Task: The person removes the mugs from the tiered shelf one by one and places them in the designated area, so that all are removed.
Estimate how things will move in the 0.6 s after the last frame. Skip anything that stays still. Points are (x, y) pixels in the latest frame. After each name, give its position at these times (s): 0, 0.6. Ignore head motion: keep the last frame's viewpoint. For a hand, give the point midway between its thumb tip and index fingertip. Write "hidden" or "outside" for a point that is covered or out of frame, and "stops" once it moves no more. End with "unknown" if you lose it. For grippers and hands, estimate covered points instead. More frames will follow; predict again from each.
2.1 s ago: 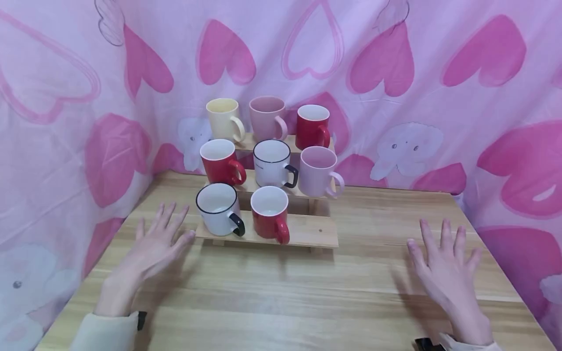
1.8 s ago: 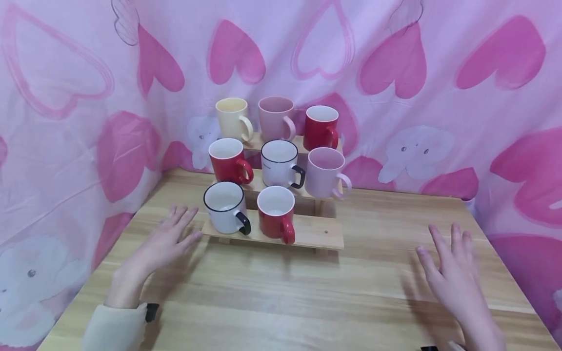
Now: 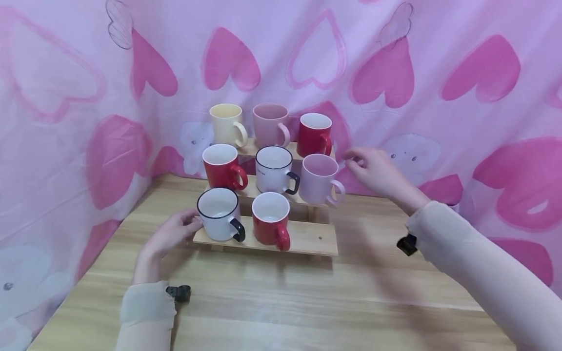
right hand: (346, 158) (327, 142)

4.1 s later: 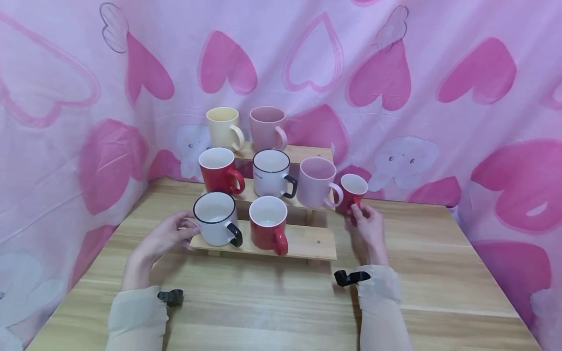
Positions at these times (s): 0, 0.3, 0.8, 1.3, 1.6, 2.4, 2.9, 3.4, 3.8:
red mug with white interior: (352, 193) (346, 195) (344, 195) (345, 196) (341, 200) stops
right hand: (354, 207) (349, 208) (348, 207) (349, 209) (360, 207) (402, 189) (372, 182) (313, 174) (289, 147)

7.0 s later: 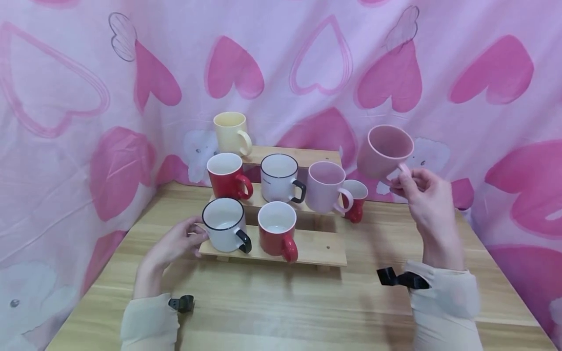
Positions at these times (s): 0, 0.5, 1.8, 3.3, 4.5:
dusty mauve mug: (385, 153) (393, 180) (387, 201) stops
right hand: (400, 173) (405, 200) (396, 216) (390, 217) (394, 205)

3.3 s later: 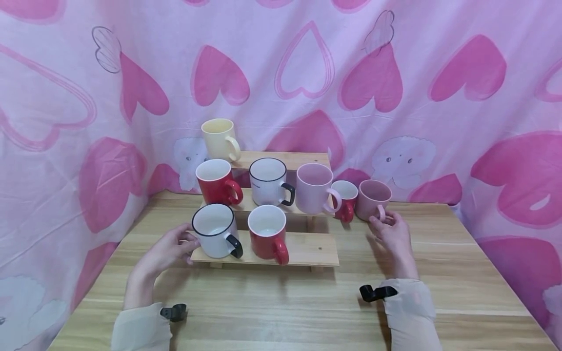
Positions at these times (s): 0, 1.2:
right hand: (380, 215) (380, 202)

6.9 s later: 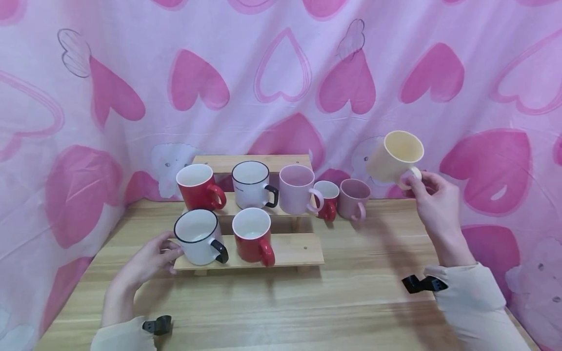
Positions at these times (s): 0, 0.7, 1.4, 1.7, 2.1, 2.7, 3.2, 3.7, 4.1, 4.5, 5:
pale yellow mug: (395, 157) (400, 186) (394, 198) (388, 200) (385, 200) stops
right hand: (410, 176) (412, 201) (402, 213) (397, 215) (395, 215) (394, 216) (393, 216) (392, 216) (401, 215) (392, 203) (354, 200)

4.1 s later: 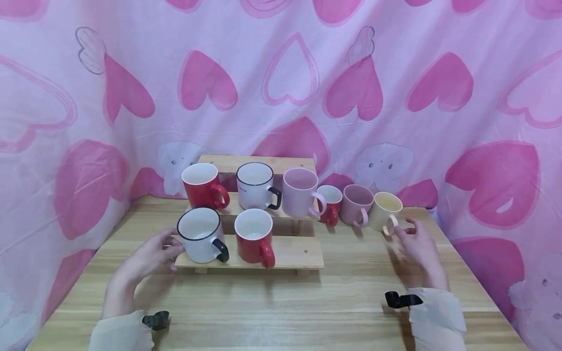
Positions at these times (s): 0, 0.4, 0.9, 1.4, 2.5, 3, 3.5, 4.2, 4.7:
light pink mug: (300, 192) (300, 192) (300, 192) (300, 192) (299, 192) (299, 191) (317, 182) (364, 173) (397, 179)
right hand: (404, 223) (395, 211) (356, 205) (334, 199) (315, 207) (313, 205) (331, 199) (379, 193) (415, 199)

